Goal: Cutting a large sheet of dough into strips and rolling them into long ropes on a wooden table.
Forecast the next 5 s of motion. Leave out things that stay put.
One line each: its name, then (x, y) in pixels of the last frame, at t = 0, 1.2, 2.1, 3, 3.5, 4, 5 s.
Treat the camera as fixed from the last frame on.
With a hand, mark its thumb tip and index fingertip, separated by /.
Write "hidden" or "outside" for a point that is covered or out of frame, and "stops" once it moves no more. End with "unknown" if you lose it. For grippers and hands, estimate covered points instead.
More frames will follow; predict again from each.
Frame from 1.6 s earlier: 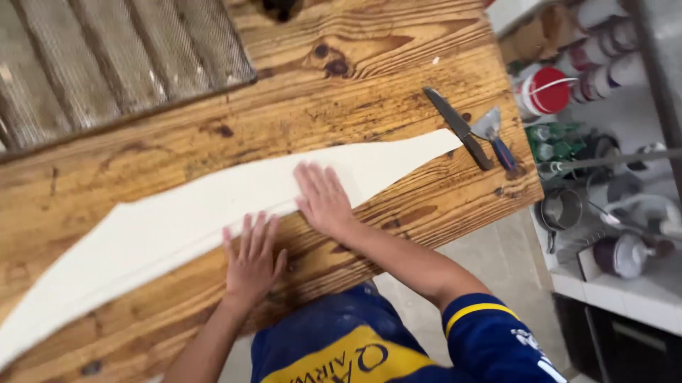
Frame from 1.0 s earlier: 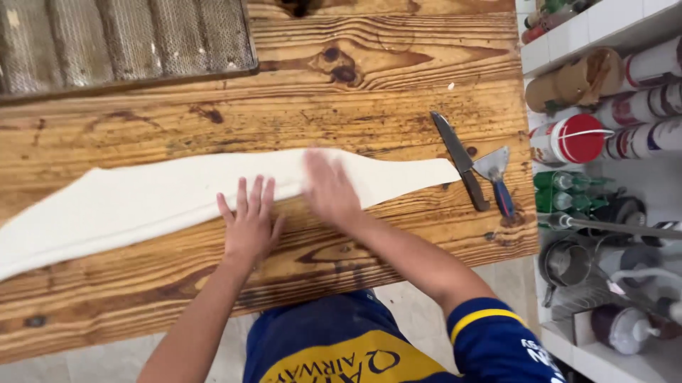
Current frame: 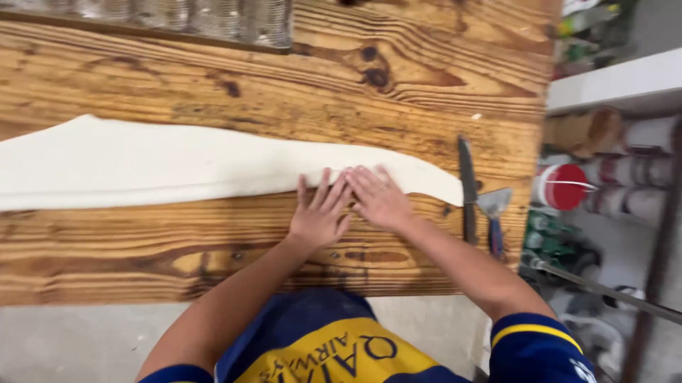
large dough sheet: (192, 163) (211, 145) (217, 125) (181, 151) stops
kitchen knife: (468, 191) (475, 192) outside (27, 195) (237, 185) (393, 172) (433, 175)
left hand: (349, 215)/(356, 181) outside outside outside (157, 212)/(127, 189) (378, 222)/(381, 192) (405, 189)/(405, 153)
right hand: (353, 187)/(349, 167) (449, 215)/(468, 202) outside (76, 194)/(30, 192) (279, 182)/(240, 184) (434, 171)/(396, 175) (427, 216)/(439, 177)

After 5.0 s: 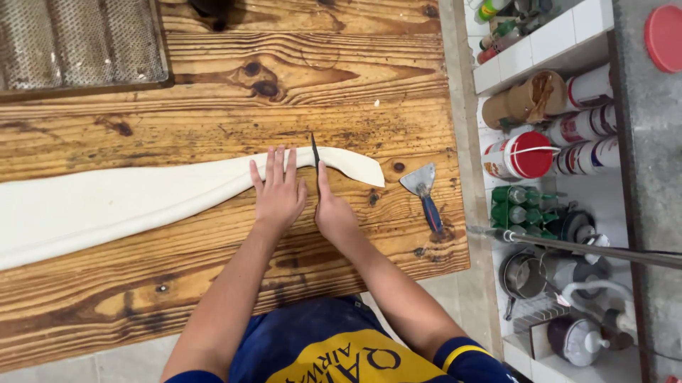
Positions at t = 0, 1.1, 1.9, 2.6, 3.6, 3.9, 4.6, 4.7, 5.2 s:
large dough sheet: (117, 202) (96, 200) (63, 201) stops
kitchen knife: (317, 162) hidden (361, 223) (361, 223) (361, 222) (186, 269) outside outside outside
long dough rope: hidden hidden (84, 238) (54, 251) outside outside outside outside outside
left hand: (304, 183)/(294, 149) (249, 195)/(247, 176) (195, 239)/(192, 218) (139, 256)/(124, 226) outside outside outside outside outside
right hand: (320, 203)/(320, 162) (277, 182)/(267, 168) (272, 214)/(270, 197) (245, 229)/(241, 205) (370, 238)/(380, 247) (180, 297)/(186, 280) outside outside outside

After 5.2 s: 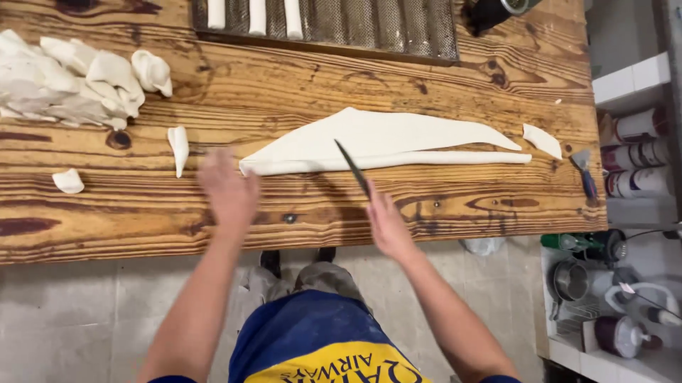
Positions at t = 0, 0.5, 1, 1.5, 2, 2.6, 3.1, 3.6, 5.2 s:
large dough sheet: (368, 133) (368, 133) (368, 133) (368, 133) (368, 133) (368, 133) (368, 133) (375, 132) (104, 79)
kitchen knife: (357, 174) (383, 155) (383, 156) (446, 170) (470, 189) (553, 155) (550, 149) stops
short dough rope: hidden hidden hidden hidden (516, 148) (516, 153) (547, 171) (569, 161) outside
left hand: (249, 170)/(225, 146) (330, 157)/(294, 129) (341, 156)/(303, 129) (328, 149)/(310, 135) (349, 161)/(337, 148) (471, 164)/(463, 147) (525, 163)/(510, 149) (334, 137)/(295, 130) (201, 143)/(142, 131)
right hand: (368, 206)/(365, 177) (400, 165)/(396, 151) (405, 159)/(400, 148) (448, 189)/(460, 161) (484, 201)/(479, 170) (553, 173)/(568, 154) (529, 174)/(530, 161) (567, 166)/(570, 155) (203, 131)/(180, 114)

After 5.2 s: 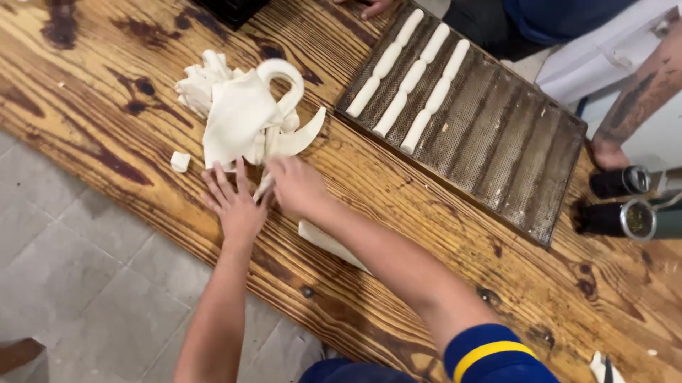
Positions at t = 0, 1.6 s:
flat dough offcut: (600, 368) outside
left hand: (271, 190)/(237, 160) (330, 331)/(328, 320)
right hand: (278, 183)/(272, 162) outside

